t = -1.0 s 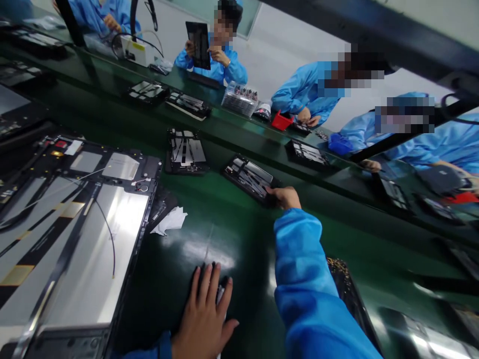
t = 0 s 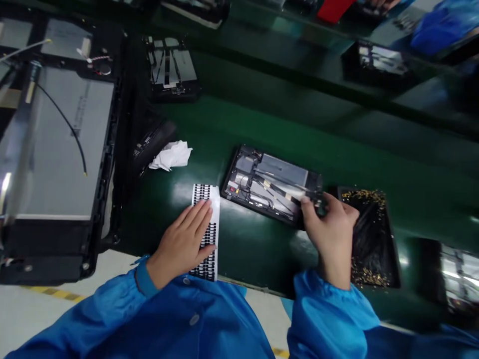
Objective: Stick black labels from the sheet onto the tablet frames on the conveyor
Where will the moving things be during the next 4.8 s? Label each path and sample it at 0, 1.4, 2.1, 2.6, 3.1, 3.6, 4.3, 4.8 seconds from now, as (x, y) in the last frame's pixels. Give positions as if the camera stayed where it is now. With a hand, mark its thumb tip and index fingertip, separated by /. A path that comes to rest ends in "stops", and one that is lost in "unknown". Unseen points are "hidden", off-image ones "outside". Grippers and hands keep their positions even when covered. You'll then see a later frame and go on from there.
small black label: hidden (224, 214) (275, 205) (265, 204) stops
left hand: (212, 239)/(213, 208) (215, 226)/(216, 194) (239, 225)/(249, 205) (244, 223)/(255, 205) (243, 223)/(254, 204) (243, 223)/(257, 203) (242, 222)/(258, 204) (244, 221)/(251, 204)

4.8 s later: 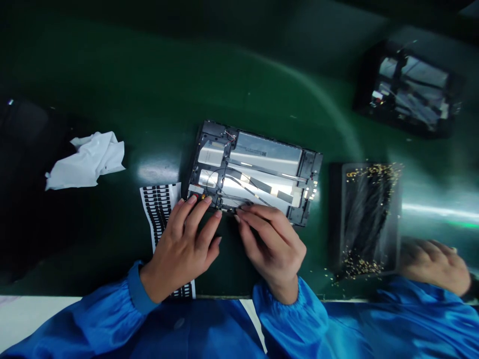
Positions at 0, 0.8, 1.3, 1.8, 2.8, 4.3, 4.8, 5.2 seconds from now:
left hand: (214, 233)/(219, 214) (214, 233)/(230, 210) (215, 232)/(226, 211) (214, 231)/(230, 212) stops

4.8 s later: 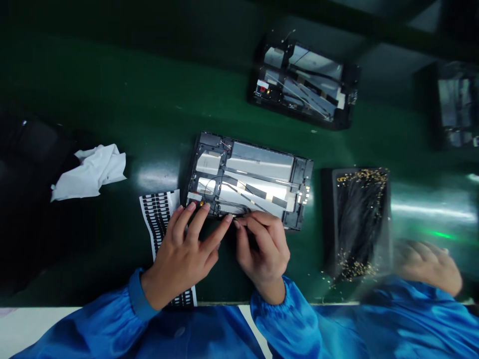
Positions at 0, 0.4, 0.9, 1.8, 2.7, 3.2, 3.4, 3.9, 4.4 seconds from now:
small black label: hidden hidden hidden hidden hidden hidden hidden (174, 264) (184, 260)
left hand: (213, 238)/(227, 218) (213, 238)/(228, 217) (212, 237)/(227, 217) (176, 254)/(175, 226) (170, 269)/(161, 233) (167, 268)/(165, 235) (167, 269)/(166, 239) (171, 261)/(171, 265) (183, 256)/(184, 251)
right hand: (242, 222)/(234, 219) (242, 224)/(236, 220) (235, 228)/(230, 219) (250, 235)/(235, 227) (169, 249)/(164, 252) (162, 259)/(158, 257) (173, 245)/(167, 246) (178, 268)/(169, 272) (192, 268)/(184, 267)

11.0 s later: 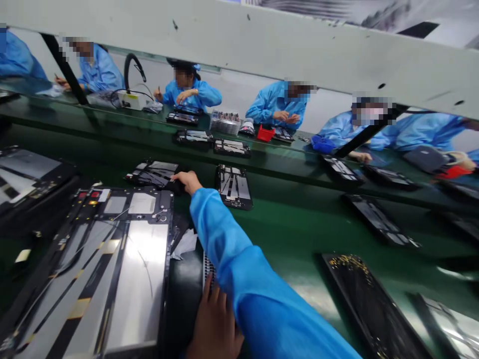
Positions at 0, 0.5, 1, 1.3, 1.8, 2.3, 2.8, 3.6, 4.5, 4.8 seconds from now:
black tablet frame with silver panel: (155, 175) (261, 250) (270, 267) (275, 276) stops
small black label: hidden hidden hidden hidden hidden (228, 336) (246, 327) (266, 301) stops
right hand: (173, 162)/(176, 166) (284, 260)/(288, 255) unknown

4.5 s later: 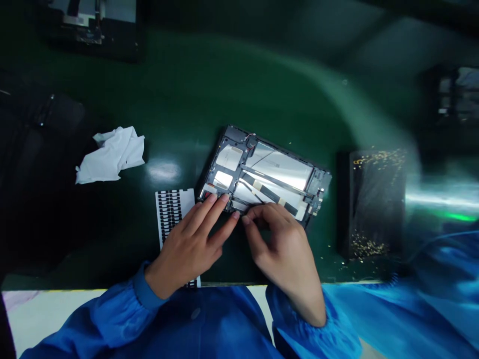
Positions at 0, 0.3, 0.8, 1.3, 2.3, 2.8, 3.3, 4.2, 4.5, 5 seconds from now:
small black label: hidden hidden hidden hidden hidden hidden (188, 252) (282, 242) (284, 232) (283, 231)
left hand: (216, 234)/(236, 212) (216, 236)/(239, 215) (216, 235)/(239, 213) (219, 235)/(240, 211) (222, 236)/(236, 213) (190, 259)/(184, 217) (191, 261)/(185, 217) (216, 260)/(232, 236) (257, 248)/(277, 229) (254, 247)/(276, 229)
right hand: (250, 217)/(246, 225) (251, 217)/(247, 225) (255, 214)/(253, 223) (246, 224)/(245, 221) (248, 222)/(244, 222) (231, 242)/(222, 239) (192, 253)/(188, 257) (285, 244)/(275, 243) (293, 237)/(281, 235) (292, 235)/(281, 236)

